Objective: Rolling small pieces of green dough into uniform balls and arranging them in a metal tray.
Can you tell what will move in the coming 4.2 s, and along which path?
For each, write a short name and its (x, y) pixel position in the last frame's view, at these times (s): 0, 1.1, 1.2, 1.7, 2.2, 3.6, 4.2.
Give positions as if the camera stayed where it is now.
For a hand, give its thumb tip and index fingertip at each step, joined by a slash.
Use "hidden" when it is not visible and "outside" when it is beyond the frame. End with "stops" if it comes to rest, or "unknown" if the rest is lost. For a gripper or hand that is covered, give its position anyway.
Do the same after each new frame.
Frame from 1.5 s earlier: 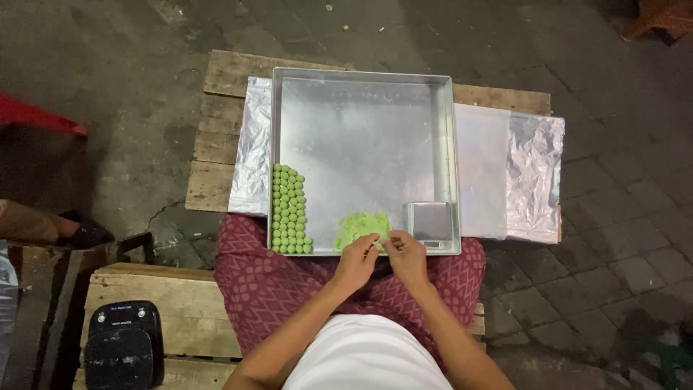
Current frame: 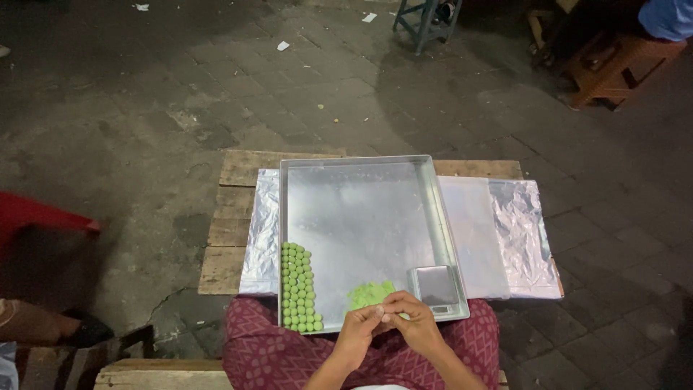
small green dough ball: (384, 314) (376, 310) (379, 311) (373, 304) (374, 311) (384, 322) (388, 330)
left hand: (382, 310)/(390, 316) (373, 309)/(376, 312) (377, 312)/(383, 310) (373, 308)/(379, 302) (374, 313)/(379, 316) (378, 318)/(386, 324) (385, 328)/(398, 331)
right hand: (384, 319)/(381, 309) (377, 318)/(383, 317) (378, 321)/(386, 311) (377, 311)/(377, 306) (379, 316)/(377, 311) (388, 334)/(383, 317) (387, 331)/(388, 328)

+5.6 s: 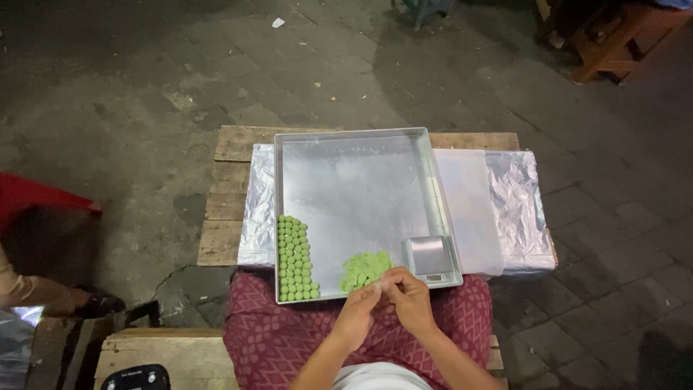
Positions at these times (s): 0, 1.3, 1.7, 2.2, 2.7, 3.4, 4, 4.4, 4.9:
small green dough ball: (381, 286) (379, 298) (380, 291) (377, 295) stops
left hand: (377, 290)/(392, 285) (377, 292)/(387, 304) (378, 288)/(390, 295) (373, 277)/(381, 298) (373, 282)/(382, 305) stops
right hand: (383, 286)/(382, 287) (381, 305)/(380, 299) (383, 291)/(378, 287) (379, 291)/(378, 279) (375, 299)/(374, 289) (378, 304)/(377, 291) (378, 298)/(376, 287) (376, 308)/(376, 294) (375, 302)/(374, 287)

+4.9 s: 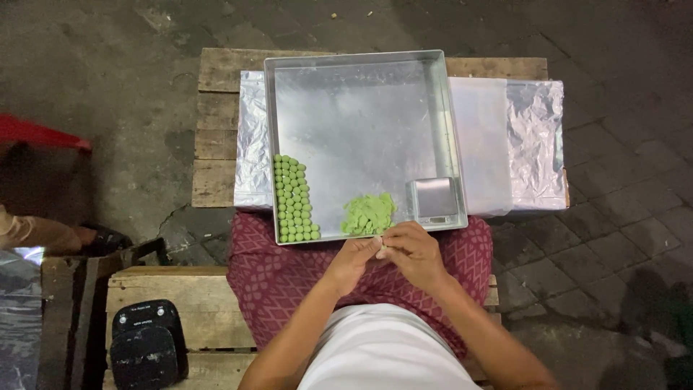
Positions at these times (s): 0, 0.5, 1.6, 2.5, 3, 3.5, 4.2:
small green dough ball: (382, 246) (381, 239) (380, 248) (381, 249) hidden hidden (400, 266)
left hand: (379, 233)/(385, 251) (378, 233)/(383, 241) (384, 251)/(389, 244) (383, 250)/(381, 222) (366, 225)/(364, 197) (399, 261)/(397, 199) (423, 276)/(418, 211)
right hand: (379, 249)/(380, 234) (380, 240)/(379, 223) (380, 247)/(376, 239) (379, 259)/(383, 236) (403, 205)/(400, 176) (416, 215)/(405, 186) (445, 214)/(397, 202)

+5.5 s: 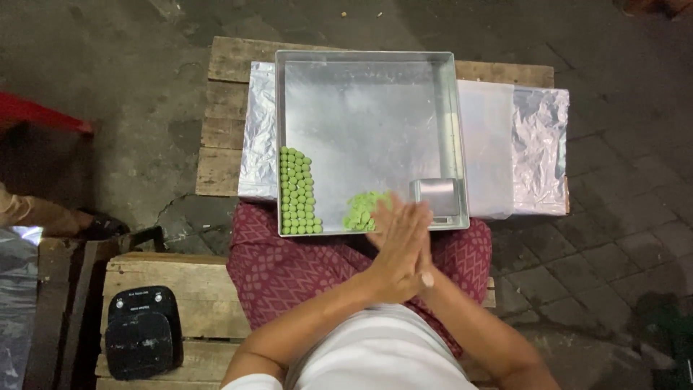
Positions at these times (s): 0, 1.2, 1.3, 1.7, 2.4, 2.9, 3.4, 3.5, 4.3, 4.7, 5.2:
small green dough ball: hidden hidden hidden hidden (394, 254) hidden hidden hidden hidden hidden (364, 254)
left hand: (429, 275)/(424, 210) (432, 271)/(429, 213) (417, 251)/(415, 206) (391, 244)/(397, 206) (390, 224)/(394, 195) (412, 248)/(406, 199) (426, 283)/(420, 220) (410, 262)/(410, 211) (375, 222)/(389, 210) (381, 229)/(398, 220) (356, 222)/(375, 236)
right hand: (424, 222)/(404, 194) (428, 224)/(395, 211) (424, 236)/(395, 219) (388, 278)/(400, 212) (407, 225)/(410, 191) (433, 231)/(402, 208) (425, 217)/(402, 193) (424, 217)/(409, 189) (375, 255)/(388, 208) (367, 268)/(372, 214) (358, 267)/(359, 241)

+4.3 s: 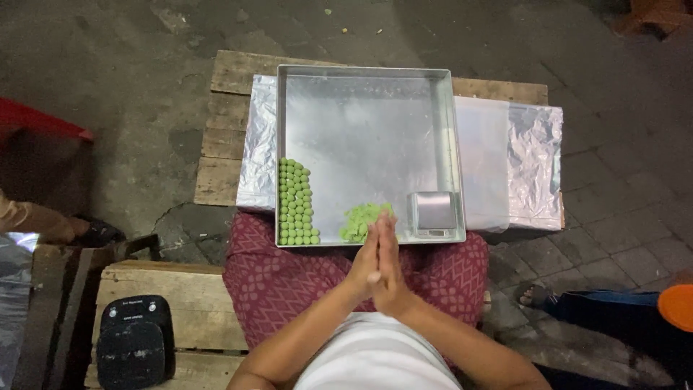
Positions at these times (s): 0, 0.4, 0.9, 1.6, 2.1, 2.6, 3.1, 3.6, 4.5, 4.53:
small green dough ball: hidden hidden (362, 262) (353, 218) (318, 221) (315, 226) stops
small green dough piece: hidden hidden hidden hidden hidden hidden hidden (376, 234) (359, 236) (359, 236)
left hand: (373, 229)/(387, 218) (379, 236)/(396, 228) (354, 230)/(372, 243) (357, 256)/(358, 257) (353, 256)/(354, 255) (352, 258)/(354, 259) (352, 236)/(348, 228) (351, 233)/(352, 224) (354, 243)/(357, 225) (355, 244)/(357, 225)
right hand: (373, 262)/(386, 216) (365, 275)/(370, 221) (356, 274)/(357, 249) (351, 222)/(353, 213) (325, 221)/(315, 217) (359, 233)/(354, 231) (375, 238)/(373, 232) (368, 238)/(371, 224) (361, 241)/(363, 233) (363, 240)/(364, 232)

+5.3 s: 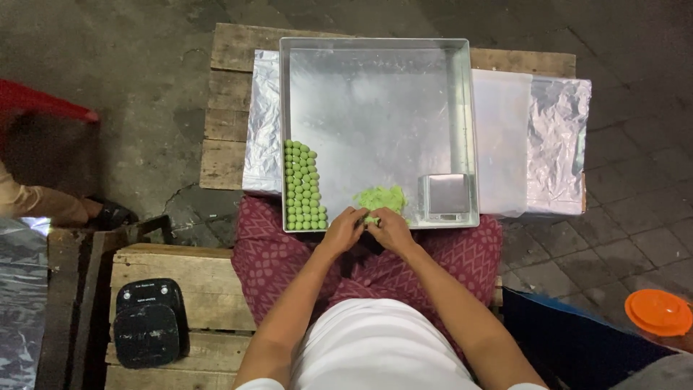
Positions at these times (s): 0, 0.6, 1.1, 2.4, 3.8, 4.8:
small green dough piece: (370, 220) (371, 219) (372, 217) (441, 191) (382, 222) (412, 216)
left hand: (361, 227)/(367, 212) (362, 223)/(365, 211) (367, 219)/(362, 211) (367, 214)/(363, 204) (373, 222)/(379, 221) (376, 216)/(376, 214)
right hand: (369, 223)/(372, 214) (372, 225)/(374, 217) (375, 222)/(375, 215) (440, 192)/(442, 195) (381, 234)/(382, 219) (413, 219)/(411, 211)

